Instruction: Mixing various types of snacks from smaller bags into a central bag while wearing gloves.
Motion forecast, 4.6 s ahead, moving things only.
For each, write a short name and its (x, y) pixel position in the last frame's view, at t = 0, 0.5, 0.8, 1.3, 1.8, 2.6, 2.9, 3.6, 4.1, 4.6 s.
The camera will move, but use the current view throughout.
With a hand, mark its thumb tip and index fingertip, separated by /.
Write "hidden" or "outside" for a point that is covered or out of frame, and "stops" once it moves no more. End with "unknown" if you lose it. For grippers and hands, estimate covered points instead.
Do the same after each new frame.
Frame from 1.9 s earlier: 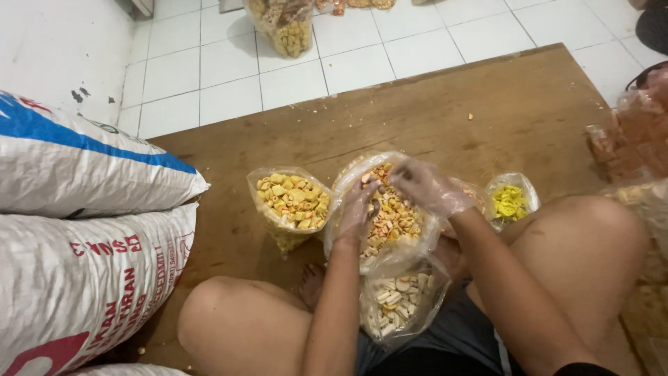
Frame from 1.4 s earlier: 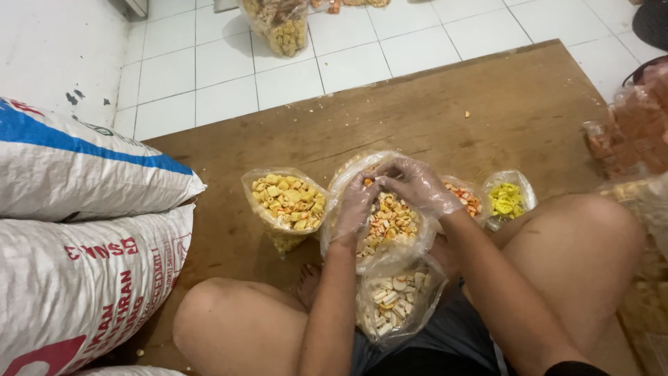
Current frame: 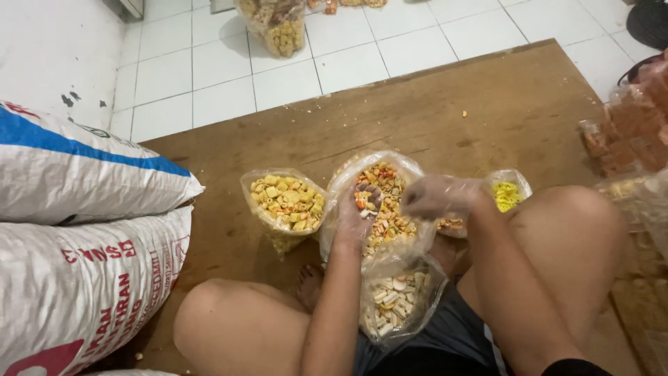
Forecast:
handful of orange and white snack pieces: (364, 202) (364, 183) (371, 177) (373, 181) (368, 180) (356, 183) (357, 181) (360, 175) (361, 176) (351, 175)
left hand: (347, 182)/(360, 183) (328, 171)/(353, 165) (341, 168)/(367, 159) (388, 180)/(367, 167) (343, 166)/(369, 154) (341, 170)/(357, 165) (347, 178)/(359, 169) (342, 164)/(362, 152) (336, 166)/(353, 150) (322, 161)/(344, 144)
right hand: (406, 216)/(405, 216) (383, 226)/(382, 223) (385, 190)/(379, 171) (373, 176)/(366, 168) (374, 182)/(364, 170) (362, 209)/(359, 205) (330, 195)/(321, 160) (360, 187)/(355, 170) (370, 163)/(369, 155) (399, 210)/(390, 208)

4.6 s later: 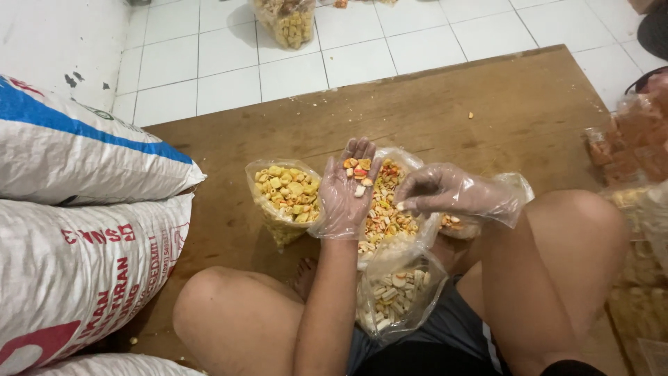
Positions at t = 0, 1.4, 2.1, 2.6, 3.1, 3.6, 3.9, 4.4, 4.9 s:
handful of orange and white snack pieces: (358, 172) (374, 170) (365, 172) (375, 169) (372, 176) (361, 177) (364, 186) hidden hidden
left hand: (330, 157)/(352, 141) (350, 162)/(373, 149) (337, 158)/(360, 146) (343, 156)/(370, 142) (350, 159)/(375, 146) (345, 175)/(364, 159) (336, 171)/(358, 154) (373, 161)/(393, 143) (441, 185)/(437, 163)
right hand: (407, 210)/(398, 207) (375, 200)/(372, 188) (400, 168)/(397, 158) (393, 172)/(392, 161) (382, 184)/(385, 177) (357, 199)/(356, 191) (367, 136)/(365, 119) (399, 150)/(374, 147) (426, 152)/(410, 163)

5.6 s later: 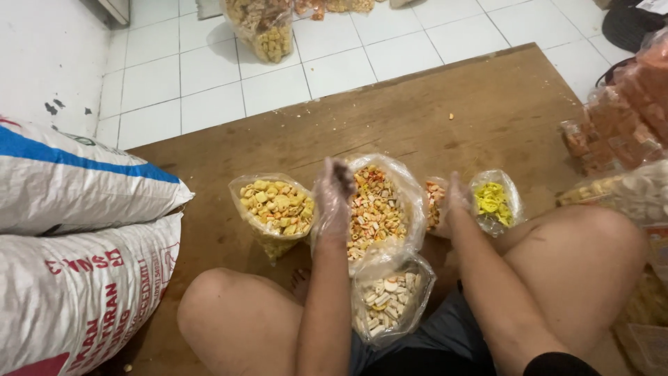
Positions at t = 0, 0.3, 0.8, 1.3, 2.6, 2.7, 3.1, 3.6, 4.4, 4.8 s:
left hand: (325, 160)/(344, 170) (380, 203)/(367, 201) (370, 236)/(359, 226) (366, 241)/(360, 235) (344, 198)/(343, 189) (343, 199)/(343, 191) (334, 207)/(339, 199) (333, 203)/(336, 198) (342, 210)/(340, 206) (343, 196)/(347, 196)
right hand: (449, 169)/(447, 182) (433, 161)/(444, 155) (376, 232)/(374, 210) (372, 236)/(378, 227) (386, 184)/(375, 175) (387, 185)/(375, 175) (387, 180)/(374, 171) (383, 180)/(368, 170) (335, 155)/(313, 166) (369, 154)/(363, 159)

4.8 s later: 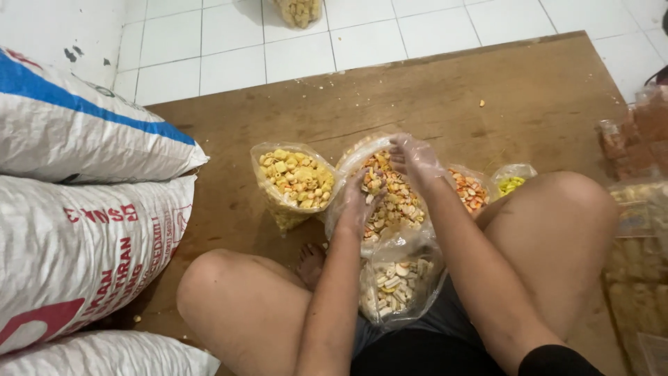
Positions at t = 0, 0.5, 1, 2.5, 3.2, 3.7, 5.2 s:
handful of mixed snack pieces: (369, 183) (370, 168) (371, 168) (372, 177) (381, 179) (375, 185) (382, 173)
left hand: (362, 175)/(365, 176) (363, 158)/(369, 153) (362, 155)/(366, 150) (360, 157)/(368, 159) (372, 155)/(380, 161) (370, 152)/(377, 156) (362, 143)/(392, 157)
right hand: (395, 134)/(387, 139) (368, 178)/(375, 162) (374, 174)/(375, 154) (451, 147)/(455, 145) (382, 177)/(384, 165) (373, 174)/(378, 169) (394, 170)/(395, 162)

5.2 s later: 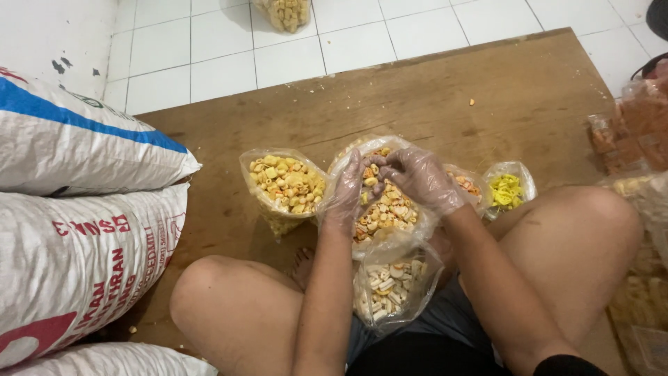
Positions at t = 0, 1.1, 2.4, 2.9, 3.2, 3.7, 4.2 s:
handful of mixed snack pieces: (371, 178) (382, 203) (370, 172) (374, 179) (372, 182) (372, 168) (367, 176)
left hand: (350, 148)/(380, 161) (372, 161)/(392, 170) (348, 154)/(372, 142) (365, 154)/(386, 146) (367, 155)/(388, 144) (360, 156)/(379, 149) (368, 153)/(376, 164)
right hand: (383, 174)/(384, 165) (385, 192)/(377, 186) (425, 153)/(422, 142) (376, 188)/(363, 179) (378, 198)/(371, 184) (393, 234)/(382, 218) (413, 189)/(406, 177)

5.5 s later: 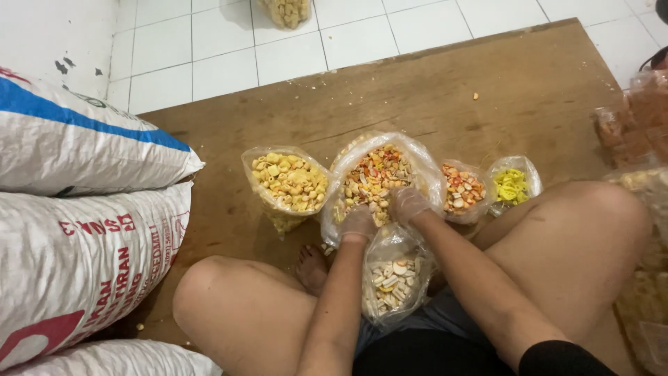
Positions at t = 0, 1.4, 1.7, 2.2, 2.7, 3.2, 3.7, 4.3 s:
handful of yellow and orange snack pieces: hidden (366, 183) (365, 177) (367, 174) (366, 168) (366, 161) (365, 158) (370, 163)
left hand: (373, 224)/(366, 219) (360, 183)/(372, 178) (336, 175)/(358, 175) (336, 170)/(356, 171) (331, 167)/(358, 162) (329, 153)/(360, 143) (336, 150)/(362, 138) (345, 155)/(368, 146)
right hand: (391, 212)/(396, 211) (392, 166)/(386, 150) (394, 166)/(389, 139) (393, 151)/(387, 137) (326, 183)/(312, 152) (374, 163)/(373, 149) (372, 169)/(374, 157) (378, 157)/(373, 144)

